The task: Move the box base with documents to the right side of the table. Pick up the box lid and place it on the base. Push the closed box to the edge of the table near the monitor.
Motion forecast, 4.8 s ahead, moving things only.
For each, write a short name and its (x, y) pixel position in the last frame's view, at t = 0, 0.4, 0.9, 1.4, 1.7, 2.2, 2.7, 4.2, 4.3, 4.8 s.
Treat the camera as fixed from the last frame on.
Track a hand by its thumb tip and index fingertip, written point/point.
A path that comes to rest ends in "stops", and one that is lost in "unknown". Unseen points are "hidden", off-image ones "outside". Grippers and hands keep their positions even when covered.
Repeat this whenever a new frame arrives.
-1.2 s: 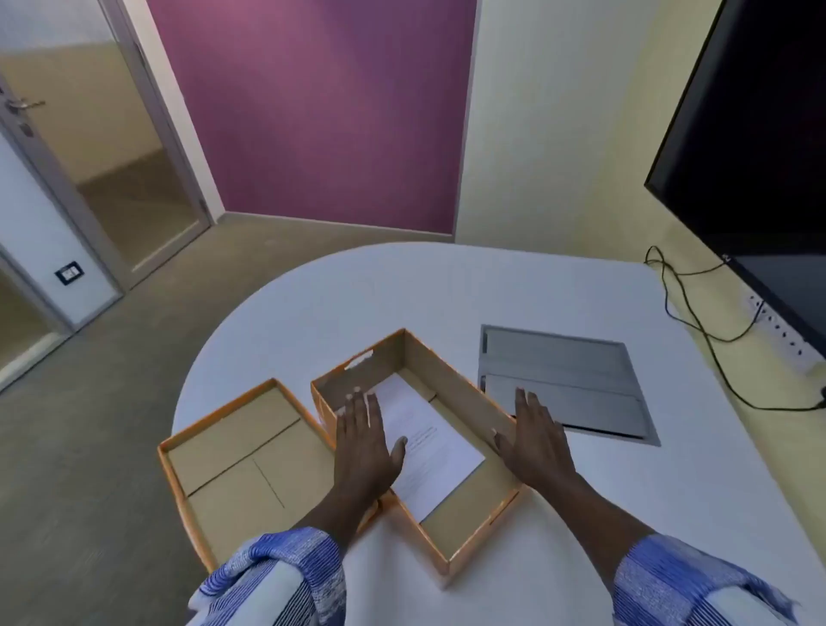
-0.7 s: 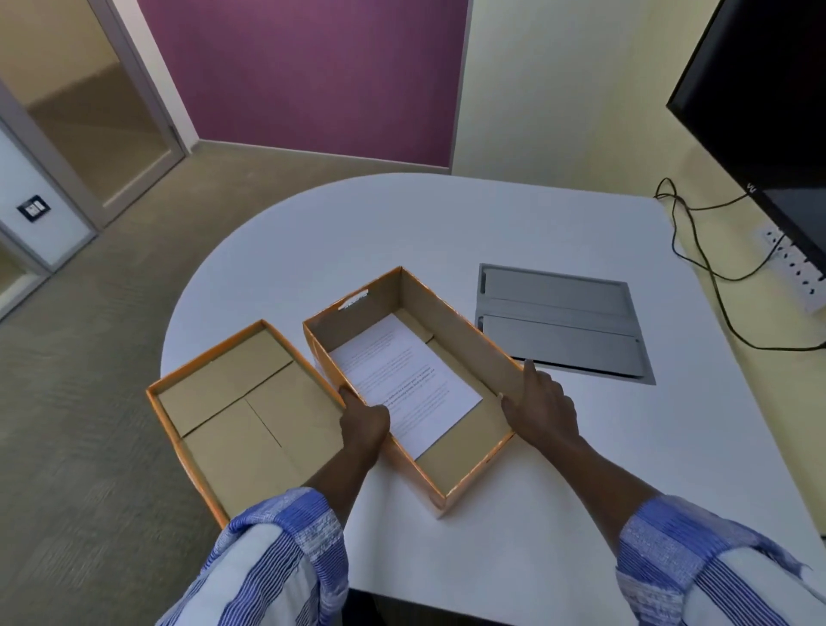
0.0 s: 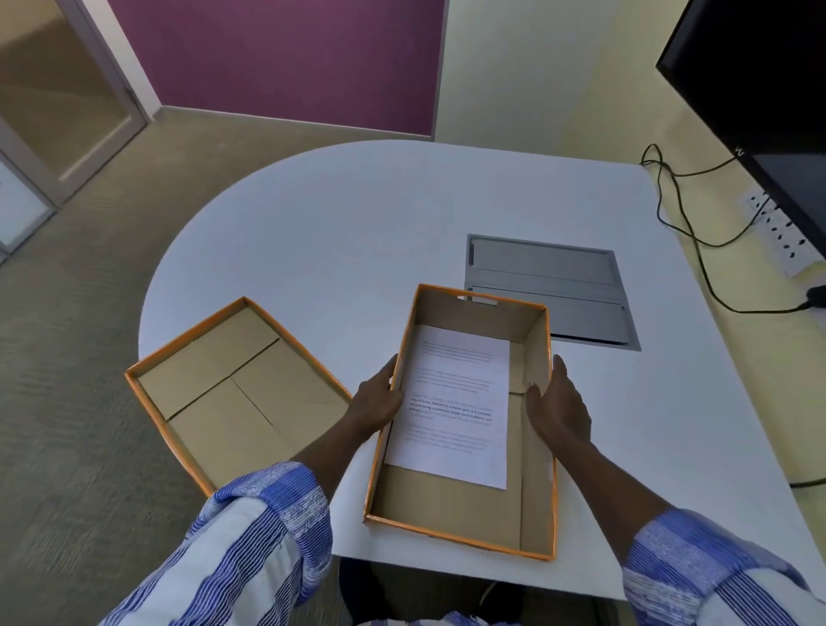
orange cardboard box base with document: (467, 423) (452, 408) (452, 408) (452, 408) (452, 408) (452, 408) (452, 408) hidden hidden hidden
orange cardboard box lid: (239, 394) (239, 394) (233, 419) (221, 394) (222, 339) (265, 294) (448, 313) (480, 431) stops
left hand: (395, 391)/(400, 350) (380, 360)/(368, 360) (211, 467)/(172, 465) (178, 436)/(198, 457) (168, 384)/(225, 388) (261, 365)/(292, 378) (370, 312)/(376, 341) (438, 457)/(378, 413) (437, 464)/(376, 418) (432, 476)/(377, 424)
right hand: (532, 387)/(557, 360) (493, 370)/(530, 333) (281, 431)/(290, 377) (222, 446)/(239, 433) (225, 390)/(234, 386) (315, 295)/(312, 302) (529, 336)/(530, 349) (531, 501)/(576, 478) (528, 503)/(577, 479) (519, 500)/(576, 472)

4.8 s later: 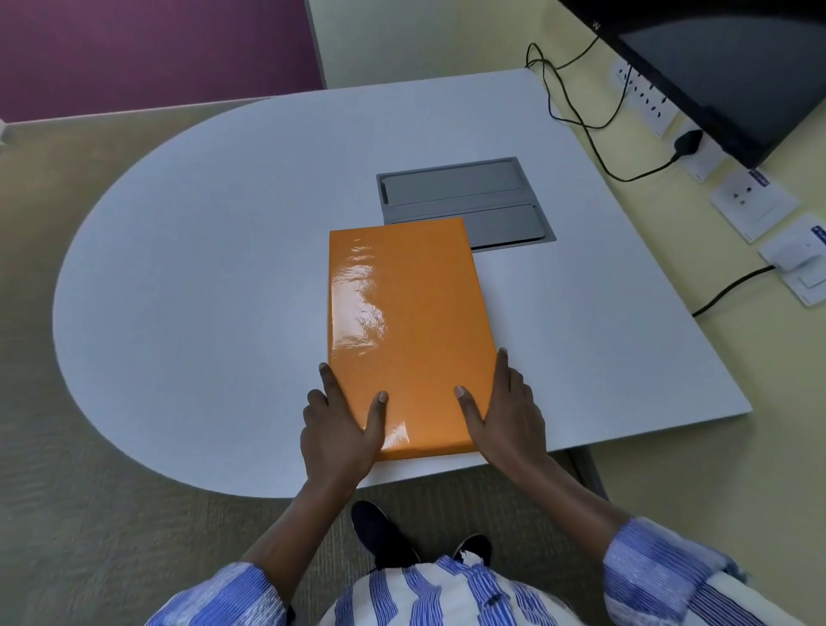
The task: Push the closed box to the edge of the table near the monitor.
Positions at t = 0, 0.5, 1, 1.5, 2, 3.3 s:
orange cardboard box lid: (409, 336) (413, 338) (409, 343) (408, 343) (435, 332) (641, 285)
left hand: (381, 390)/(321, 363) (380, 296)/(336, 267) (383, 281)/(350, 249) (329, 290)/(349, 300) (356, 301)/(396, 307) (565, 259)/(581, 266)
right hand: (461, 385)/(506, 349) (418, 284)/(452, 252) (400, 278)/(427, 244) (451, 294)/(474, 291) (484, 279)/(495, 294) (600, 276)/(618, 245)

